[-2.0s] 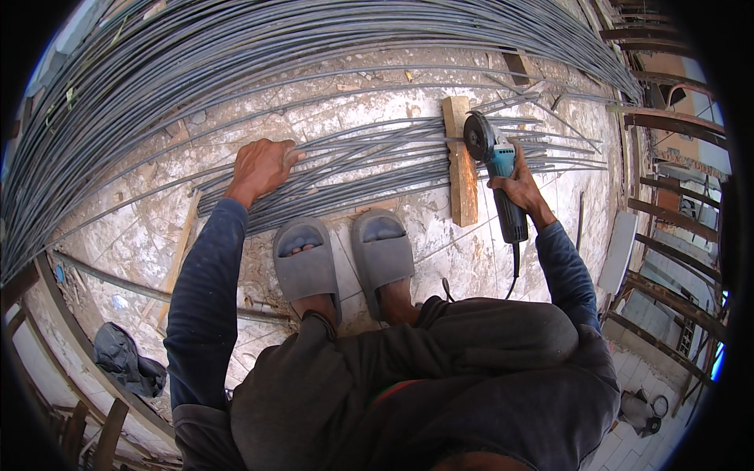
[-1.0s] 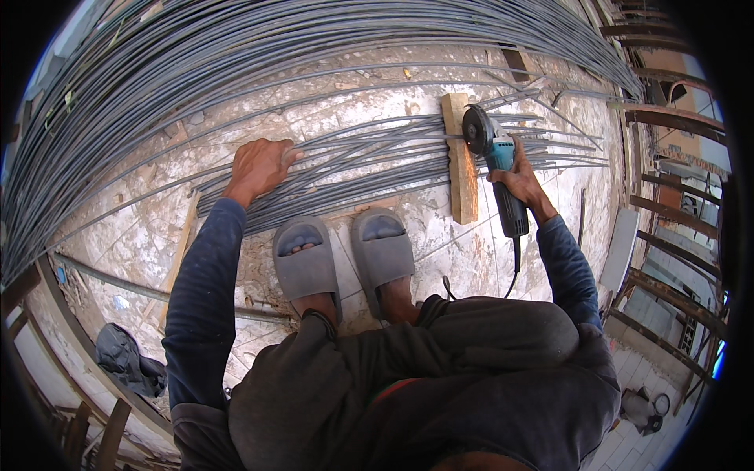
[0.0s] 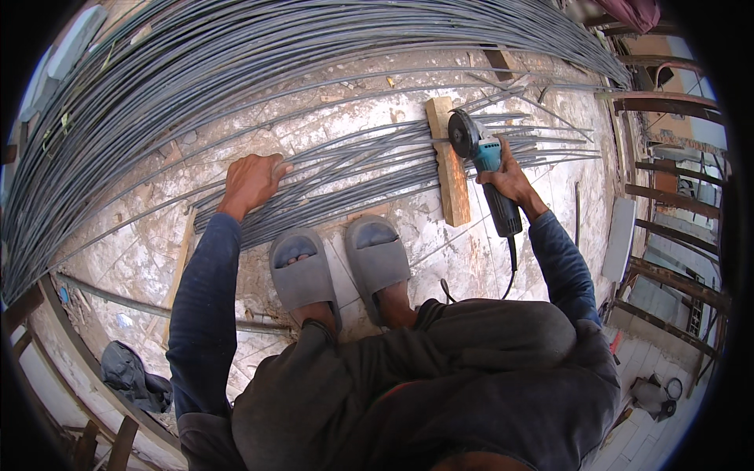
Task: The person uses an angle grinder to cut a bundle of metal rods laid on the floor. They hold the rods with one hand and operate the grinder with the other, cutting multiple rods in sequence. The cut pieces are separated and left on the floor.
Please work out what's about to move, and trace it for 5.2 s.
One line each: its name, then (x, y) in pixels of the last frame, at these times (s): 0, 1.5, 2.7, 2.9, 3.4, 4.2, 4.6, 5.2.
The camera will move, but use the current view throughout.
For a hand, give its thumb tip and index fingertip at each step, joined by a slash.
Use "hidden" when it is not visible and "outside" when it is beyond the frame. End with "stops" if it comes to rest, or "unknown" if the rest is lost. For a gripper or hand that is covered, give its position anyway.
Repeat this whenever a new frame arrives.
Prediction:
teal and black angle grinder: (487, 159) (489, 159) (488, 155) (489, 155) (488, 157) (488, 160) (522, 154) (515, 191)

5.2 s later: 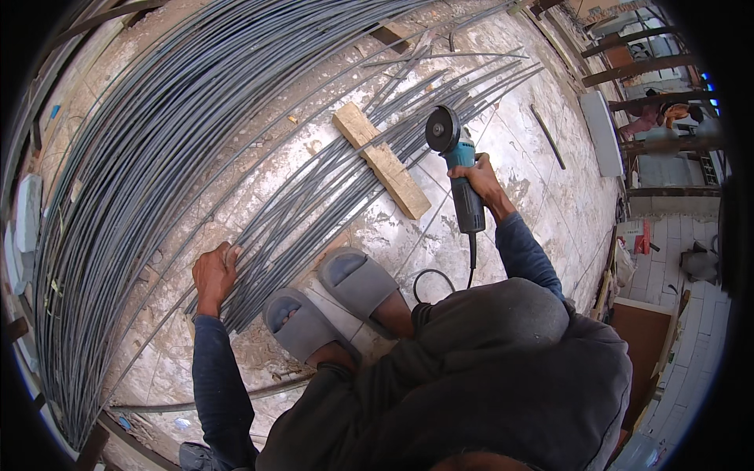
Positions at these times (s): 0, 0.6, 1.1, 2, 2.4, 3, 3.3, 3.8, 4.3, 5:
teal and black angle grinder: (459, 160) (469, 162) (462, 173) (468, 189) stops
long grey metal rod: (236, 247) (233, 250) (232, 251) (232, 253) (232, 252) (229, 255) (221, 263) (216, 268) (225, 259) (196, 268)
short cut metal rod piece: hidden hidden hidden hidden hidden (429, 115) (412, 119) (433, 109) hidden hidden
left hand: (236, 250)/(228, 252) (234, 251)/(226, 252) (233, 251)/(225, 256) (231, 252)/(222, 261) (232, 252)/(223, 258) (228, 255)/(220, 261) (218, 266)/(215, 266) (211, 271)/(210, 269) (176, 304)/(176, 316) (302, 186)/(296, 175)
right hand: (451, 172)/(470, 161) (461, 168)/(465, 167) (458, 171)/(450, 176) (456, 192)/(463, 201) (455, 191)/(473, 205) (428, 126)/(427, 117) (415, 123)/(416, 123) (441, 121)/(434, 115) (357, 181)/(359, 172) (297, 200)/(291, 161)

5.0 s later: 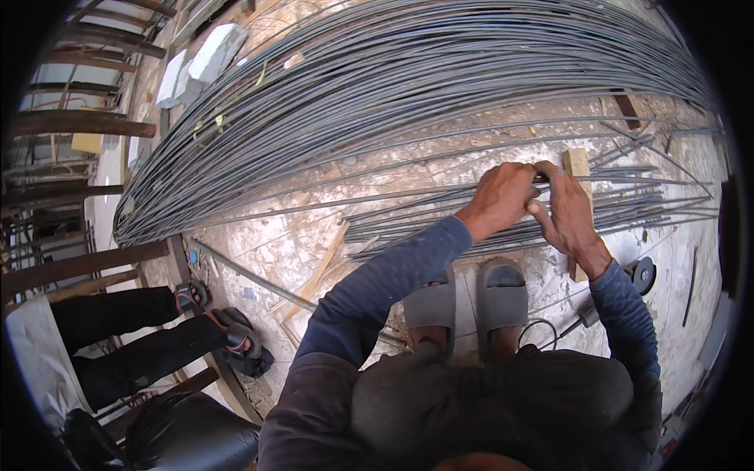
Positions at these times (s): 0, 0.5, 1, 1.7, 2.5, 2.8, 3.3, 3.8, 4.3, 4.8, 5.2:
long grey metal rod: (401, 195) (377, 205) (369, 194) (334, 216) (416, 210) (424, 206) (464, 201) (465, 204) (466, 206) (462, 201) (461, 202)
left hand: (528, 194)/(527, 182) (443, 207)/(432, 200) (375, 203)/(362, 192) (330, 224)/(322, 217) (316, 218)/(300, 227) (389, 209)/(370, 214) (461, 205)/(457, 201) stops
right hand: (525, 205)/(535, 170) (520, 192)/(540, 193) (607, 171)/(618, 173) (564, 210)/(577, 203) (521, 221)/(532, 212) (528, 211)/(538, 201) (540, 226)/(548, 216) (604, 228)/(606, 226) (608, 225)/(607, 220) (579, 232)/(577, 222) (582, 223)/(593, 221)

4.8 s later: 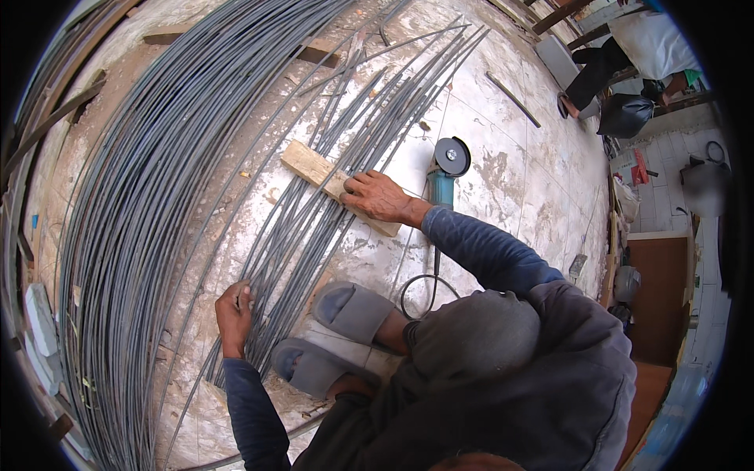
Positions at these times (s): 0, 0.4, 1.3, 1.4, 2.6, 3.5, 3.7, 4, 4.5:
long grey metal rod: (249, 286) (249, 288) (241, 289) (238, 287) (244, 285) (244, 304) (244, 304) (253, 288) (261, 273)
left hand: (246, 286)/(246, 284) (247, 288)/(246, 285) (231, 278)/(235, 293) (222, 280)/(231, 299) (234, 278)/(230, 306) (243, 306)/(241, 306) (245, 303)/(243, 305) (253, 286)/(250, 288) (264, 273)/(258, 272)
right hand: (357, 201)/(346, 197) (352, 192)/(360, 179) (352, 157)/(354, 167) (347, 157)/(348, 167) (352, 159)/(370, 142) (354, 155)/(372, 140) (357, 149)/(375, 135) (366, 137)/(382, 125) (373, 129)/(388, 120)

